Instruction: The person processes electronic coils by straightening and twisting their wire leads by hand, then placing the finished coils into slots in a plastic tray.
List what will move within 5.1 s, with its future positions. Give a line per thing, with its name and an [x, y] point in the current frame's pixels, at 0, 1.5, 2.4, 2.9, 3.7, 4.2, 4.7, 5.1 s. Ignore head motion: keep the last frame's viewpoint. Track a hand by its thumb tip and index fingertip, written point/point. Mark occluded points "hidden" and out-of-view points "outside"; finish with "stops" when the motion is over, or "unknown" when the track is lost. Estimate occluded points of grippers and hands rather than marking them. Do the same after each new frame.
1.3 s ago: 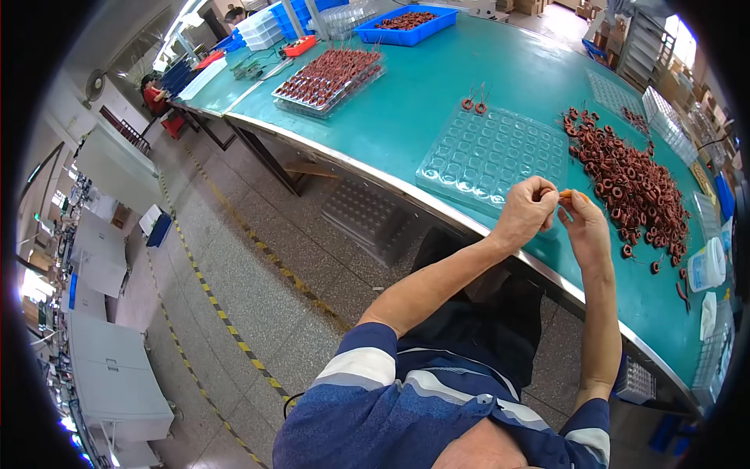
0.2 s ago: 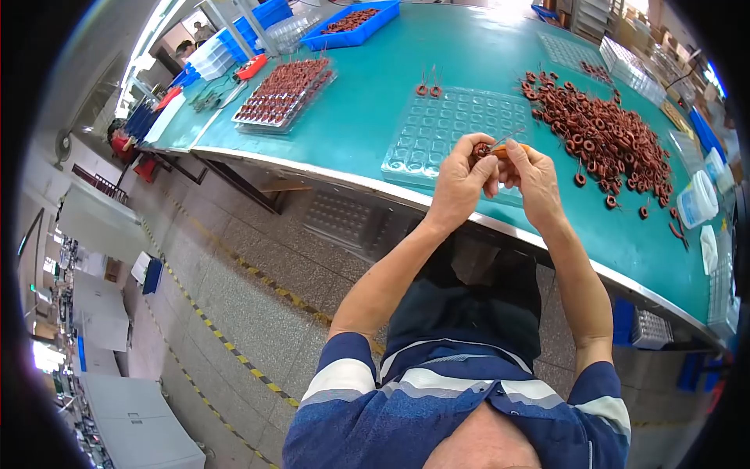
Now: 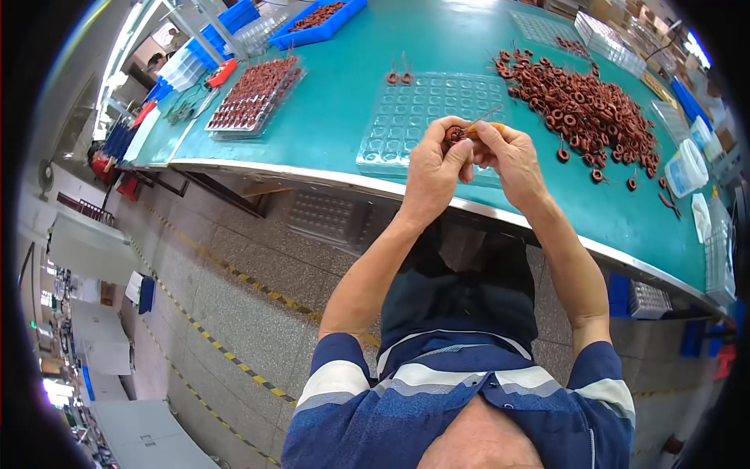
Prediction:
red wire-wound ring coil: [455, 136] [445, 146] [469, 150] [479, 148] [469, 133] [453, 130] [441, 128] [418, 71]
left hand: [468, 141]/[467, 127] [452, 143]/[463, 141] [471, 146]/[484, 151] [486, 163]/[489, 145] [469, 132]/[474, 130] [473, 140]/[477, 134] [449, 124]/[450, 115] [437, 147]/[434, 130]
right hand: [484, 123]/[470, 135] [489, 139]/[486, 125] [504, 126]/[503, 129] [504, 141]/[499, 157] [495, 119]/[492, 132] [478, 135]/[475, 136] [455, 120]/[453, 122] [422, 62]/[424, 65]

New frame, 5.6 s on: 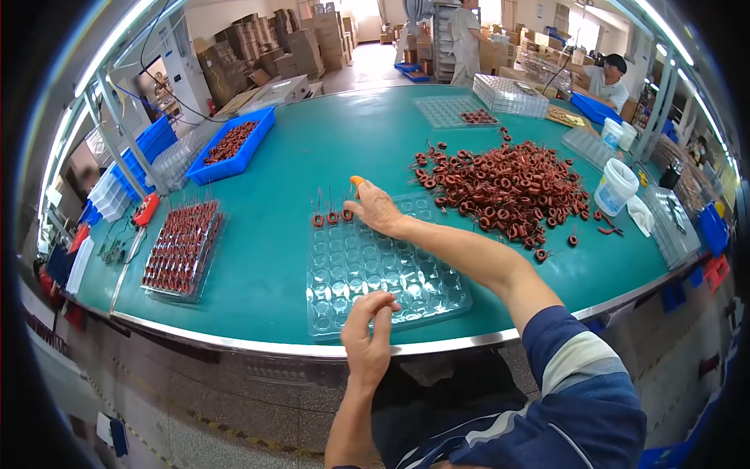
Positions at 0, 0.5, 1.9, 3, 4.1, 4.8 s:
red wire-wound ring coil: hidden hidden hidden [475, 352] [447, 348] [445, 359]
right hand: [347, 203]/[354, 183] [436, 217]/[437, 196] [497, 248]/[502, 234] [504, 336]/[487, 329] [483, 330]/[469, 330] [484, 337]/[474, 344]

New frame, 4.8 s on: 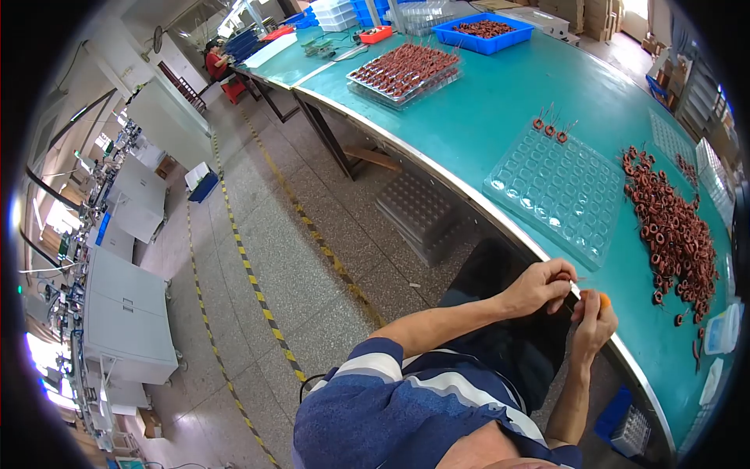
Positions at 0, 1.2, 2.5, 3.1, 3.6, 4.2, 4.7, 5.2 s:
red wire-wound ring coil: [561, 279] [565, 302] [579, 299] [582, 292] [578, 273] [568, 261] [571, 267] [557, 270]
left hand: [569, 286]/[573, 283] [566, 306]/[564, 309] [561, 322]/[574, 299] [558, 297]/[567, 295] [563, 284]/[568, 272] [559, 268]/[569, 255] [564, 272]/[570, 273] [555, 278]/[559, 262]
right hand: [597, 289]/[584, 292] [582, 297]/[579, 295] [588, 298]/[581, 302] [587, 291]/[579, 299] [583, 278]/[576, 281] [575, 267]/[569, 270] [588, 268]/[584, 264] [579, 278]/[590, 266]

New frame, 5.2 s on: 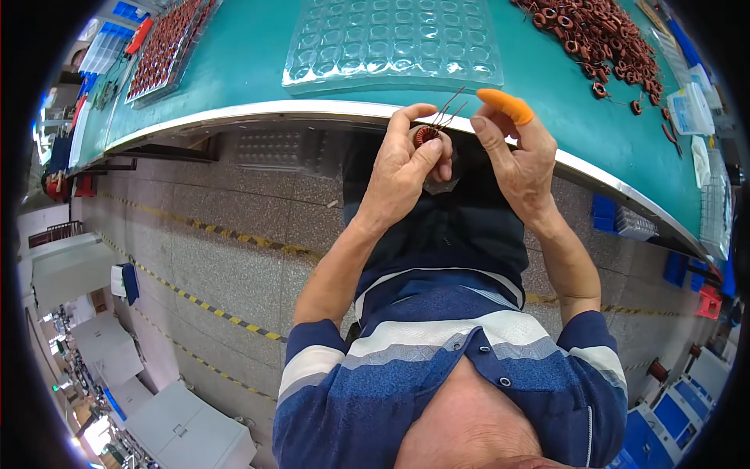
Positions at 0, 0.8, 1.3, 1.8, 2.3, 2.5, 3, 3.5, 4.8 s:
red wire-wound ring coil: [427, 138] outside outside stops
left hand: [440, 139]/[435, 112] [376, 55]/[363, 32] [372, 52]/[364, 35] [365, 50]/[363, 40] [364, 50]/[363, 41] [368, 53]/[366, 45] [337, 43]/[324, 21] [406, 316]/[372, 333] [447, 90]/[461, 95]
right hand: [475, 121]/[484, 96] outside outside outside [356, 4]/outside outside [534, 14]/[532, 4] [537, 16]/[535, 7] [482, 89]/[476, 80]

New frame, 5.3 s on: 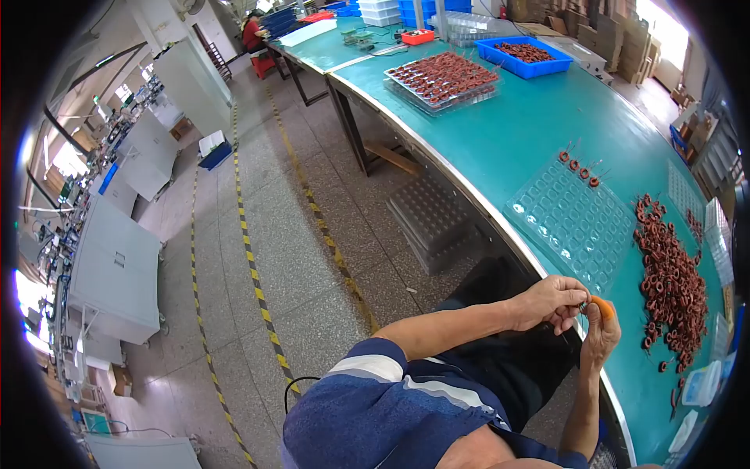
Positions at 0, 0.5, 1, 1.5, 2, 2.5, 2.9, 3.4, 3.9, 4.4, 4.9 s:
red wire-wound ring coil: [575, 304] [576, 287] [575, 270] [573, 268] [566, 277] [556, 294] [554, 295] [549, 297] [544, 298] [539, 300] [534, 298]
left hand: [586, 291]/[585, 304] [588, 276]/[585, 286] [584, 261]/[583, 270] [585, 276]/[591, 270] [574, 281]/[579, 278] [559, 301]/[566, 300] [557, 301]/[561, 300] [538, 304]/[542, 303] [497, 301]/[503, 298] [542, 305]/[548, 303] [539, 304]/[544, 302]
right hand: [591, 305]/[590, 301] [592, 294]/[596, 292] [601, 272]/[591, 264] [596, 276]/[583, 275] [601, 278]/[587, 282] [701, 377]/[723, 326] unknown

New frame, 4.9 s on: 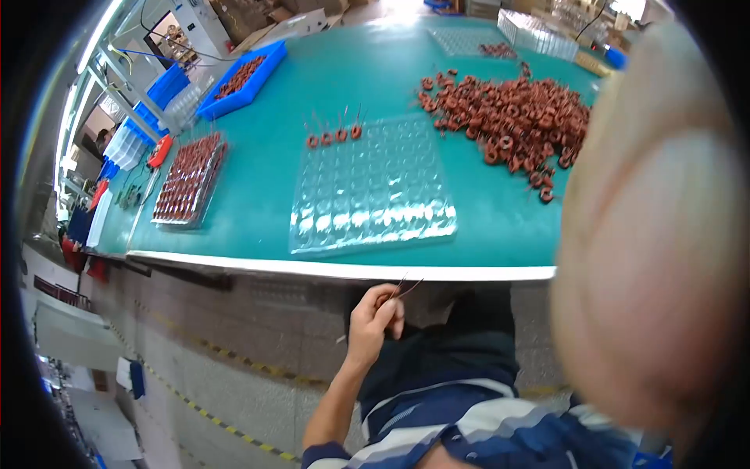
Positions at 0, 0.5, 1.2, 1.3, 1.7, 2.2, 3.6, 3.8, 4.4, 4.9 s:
red wire-wound ring coil: [384, 301] [384, 301] [392, 302] [387, 302] [345, 288] [357, 283] [407, 259] [402, 267] [396, 263] [390, 259]
left hand: [392, 302]/[398, 292] [391, 300]/[397, 290] [401, 302]/[407, 291] [396, 300]/[402, 289] [352, 285]/[358, 269] [367, 283]/[372, 272] [413, 261]/[415, 247] [416, 262]/[408, 250] [415, 304]/[424, 276] [401, 270]/[398, 249]
right hand: [701, 251]/[718, 130] [672, 231]/[691, 117] [552, 146]/outside [475, 162]/outside [387, 245]/[378, 205] [381, 257]/[376, 243] [456, 223]/[452, 219] [433, 255]/[429, 260] [417, 255]/[421, 266] [410, 242]/[414, 250]

